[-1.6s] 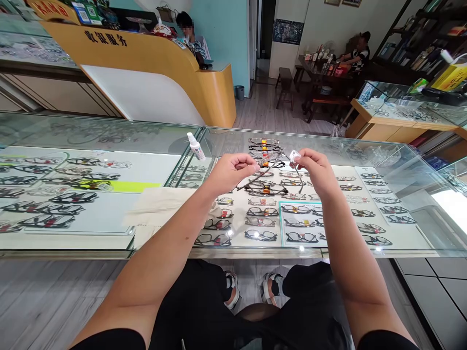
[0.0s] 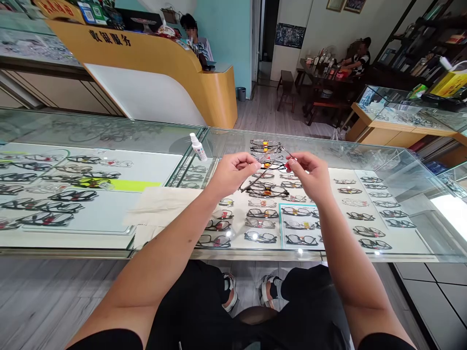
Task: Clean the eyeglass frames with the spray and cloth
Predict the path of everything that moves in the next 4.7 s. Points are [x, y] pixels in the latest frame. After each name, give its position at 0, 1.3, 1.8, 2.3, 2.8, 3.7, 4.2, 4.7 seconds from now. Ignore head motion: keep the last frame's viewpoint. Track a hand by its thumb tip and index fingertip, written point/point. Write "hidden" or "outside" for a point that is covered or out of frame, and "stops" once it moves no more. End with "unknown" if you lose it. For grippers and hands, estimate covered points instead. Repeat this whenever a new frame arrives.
thin metal-framed eyeglasses: [270, 162] [273, 165] [274, 164] [278, 167] [243, 139] [276, 161] [285, 156] [289, 153]
small white spray bottle: [198, 148] [198, 148] [198, 148] [198, 148] [198, 148] [198, 148] [198, 148] [209, 149]
left hand: [261, 166]/[255, 172] [267, 174]/[258, 179] [265, 172]/[257, 178] [268, 172]/[264, 177] [244, 145]/[243, 148] [274, 174]/[271, 171] [235, 149]/[233, 142] unknown
right hand: [289, 161]/[289, 161] [294, 161]/[294, 166] [292, 160]/[290, 158] [274, 169]/[274, 167] [282, 162]/[290, 163] [266, 178]/[262, 162] [273, 170]/[269, 156] [281, 166]/[274, 158]

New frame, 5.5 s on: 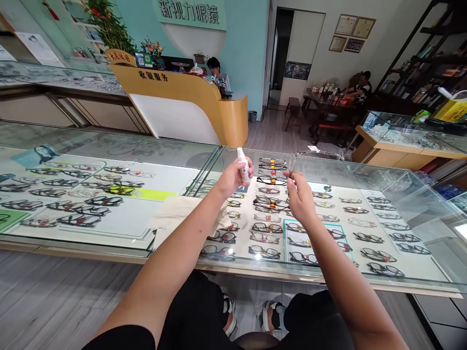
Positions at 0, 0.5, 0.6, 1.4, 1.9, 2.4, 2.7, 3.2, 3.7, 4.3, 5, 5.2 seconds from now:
thin metal-framed eyeglasses: [296, 169] [285, 176] [283, 175] [287, 173] [289, 173] [293, 169] [294, 168] [297, 170] [296, 169] [294, 172] stops
small white spray bottle: [243, 167] [249, 178] [253, 180] [261, 184] [261, 179] [242, 169] [234, 165] [235, 170] stops
cream cleaning cloth: [184, 216] [184, 216] [184, 216] [184, 216] [184, 216] [184, 216] [184, 216] [184, 216] [194, 218] [201, 219] [205, 220] [206, 217]
left hand: [248, 162]/[248, 164] [248, 162]/[253, 186] [257, 170]/[258, 188] [269, 181]/[262, 192] [268, 178]/[264, 185] unknown
right hand: [289, 179]/[282, 178] [279, 185]/[272, 184] [278, 187]/[268, 187] [284, 182]/[271, 182] [286, 180]/[273, 178] [290, 177]/[278, 176] [291, 175]/[279, 175] [293, 174]/[282, 174] [291, 176]/[280, 175] [289, 178]/[279, 178] stops

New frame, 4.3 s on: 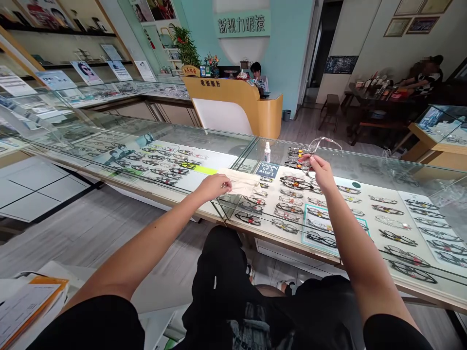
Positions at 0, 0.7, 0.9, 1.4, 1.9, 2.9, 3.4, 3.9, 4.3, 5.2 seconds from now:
thin metal-framed eyeglasses: [314, 153] [314, 152] [313, 153] [315, 152] [314, 152] [315, 150] [313, 149] [301, 158] stops
cream cleaning cloth: [239, 185] [242, 185] [243, 184] [246, 182] [242, 184] [271, 150] [297, 147] [293, 155] [297, 157] [299, 154]
left hand: [232, 190]/[229, 191] [240, 189]/[237, 187] [245, 191]/[242, 191] [241, 179]/[242, 176] [245, 183]/[233, 181] [272, 141]/[272, 139] [303, 149]/[299, 148] [295, 143]/[289, 156] [299, 145]/[299, 151] [293, 137]/[298, 154]
right hand: [310, 156]/[302, 158] [309, 157]/[301, 158] [309, 157]/[301, 159] [309, 156]/[302, 158] [309, 156]/[302, 158] [313, 153]/[302, 155] [312, 152]/[300, 158] [302, 158]/[292, 164] [299, 163]/[289, 168] [299, 162]/[291, 167]

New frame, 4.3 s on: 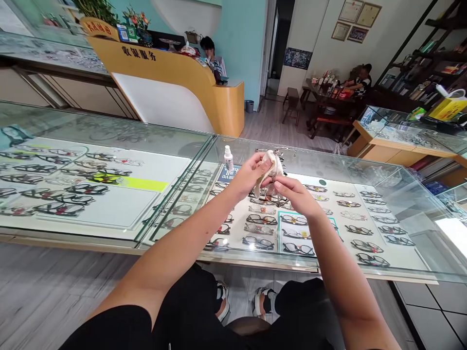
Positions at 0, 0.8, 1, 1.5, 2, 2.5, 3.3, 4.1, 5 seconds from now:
thin metal-framed eyeglasses: [274, 174] [274, 174] [275, 173] [276, 174] [275, 176] [274, 174] [275, 177] [278, 173] [292, 189]
cream cleaning cloth: [269, 170] [272, 168] [272, 167] [276, 168] [275, 170] [274, 165] [273, 171] [273, 167] [267, 157]
left hand: [273, 159]/[272, 162] [264, 147]/[272, 168] [261, 146]/[267, 158] [278, 166]/[274, 166] [279, 171]/[274, 174] [277, 168]/[277, 163] [276, 165]/[273, 169] [266, 151]/[272, 160] [269, 172]/[288, 157]
right hand: [274, 184]/[261, 188] [276, 183]/[264, 187] [277, 182]/[265, 185] [276, 184]/[263, 189] [275, 187]/[263, 193] [277, 180]/[265, 188] [273, 183]/[265, 190] [281, 178]/[271, 186] [293, 170]/[277, 182]

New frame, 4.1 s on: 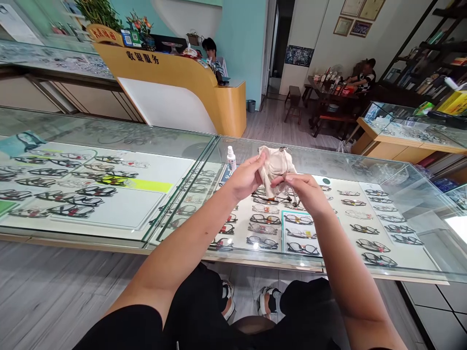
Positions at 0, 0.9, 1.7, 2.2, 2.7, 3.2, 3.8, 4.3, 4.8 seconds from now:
thin metal-framed eyeglasses: [282, 173] [295, 188] [291, 169] [291, 168] [291, 169] [282, 172] [284, 170] [287, 168] [293, 165]
cream cleaning cloth: [276, 166] [270, 157] [282, 199] [287, 195] [288, 197] [279, 201] [284, 197] [286, 197] [280, 197]
left hand: [269, 150]/[275, 160] [273, 172]/[291, 156] [294, 182]/[286, 190] [295, 187]/[294, 185] [290, 173]/[284, 187] [296, 191]/[287, 185] [295, 191]/[286, 189] [294, 194]/[289, 187] [283, 171]/[281, 181]
right hand: [284, 178]/[274, 186] [297, 169]/[280, 182] [295, 171]/[289, 172] [297, 168]/[287, 169] [294, 170]/[287, 168] [288, 174]/[282, 178] [290, 172]/[283, 171] [292, 171]/[286, 170] [297, 166]/[291, 166]

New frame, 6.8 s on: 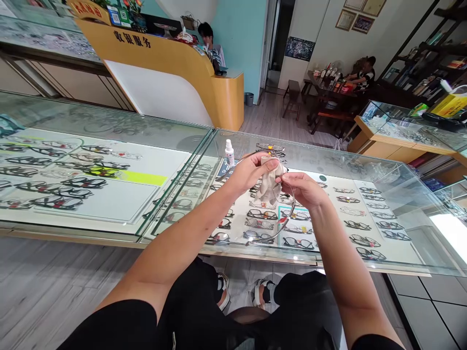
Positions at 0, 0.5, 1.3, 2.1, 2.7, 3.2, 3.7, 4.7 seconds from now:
thin metal-framed eyeglasses: [281, 180] [277, 180] [276, 179] [269, 177] [310, 158] [292, 164] [288, 165] [293, 162]
cream cleaning cloth: [270, 181] [269, 178] [268, 177] [266, 184] [274, 175] [279, 189] [277, 187] [283, 186]
left hand: [282, 162]/[273, 171] [283, 175]/[277, 169] [278, 157]/[273, 167] [278, 166]/[276, 172] [277, 158]/[280, 166] [288, 173]/[282, 186] [292, 173]/[285, 179] [293, 183]/[292, 179]
right hand: [282, 177]/[278, 181] [279, 179]/[273, 183] [278, 177]/[274, 184] [277, 182]/[267, 182] [310, 164]/[311, 171] [292, 167]/[295, 172] [288, 169]/[289, 170] [296, 163]/[294, 166]

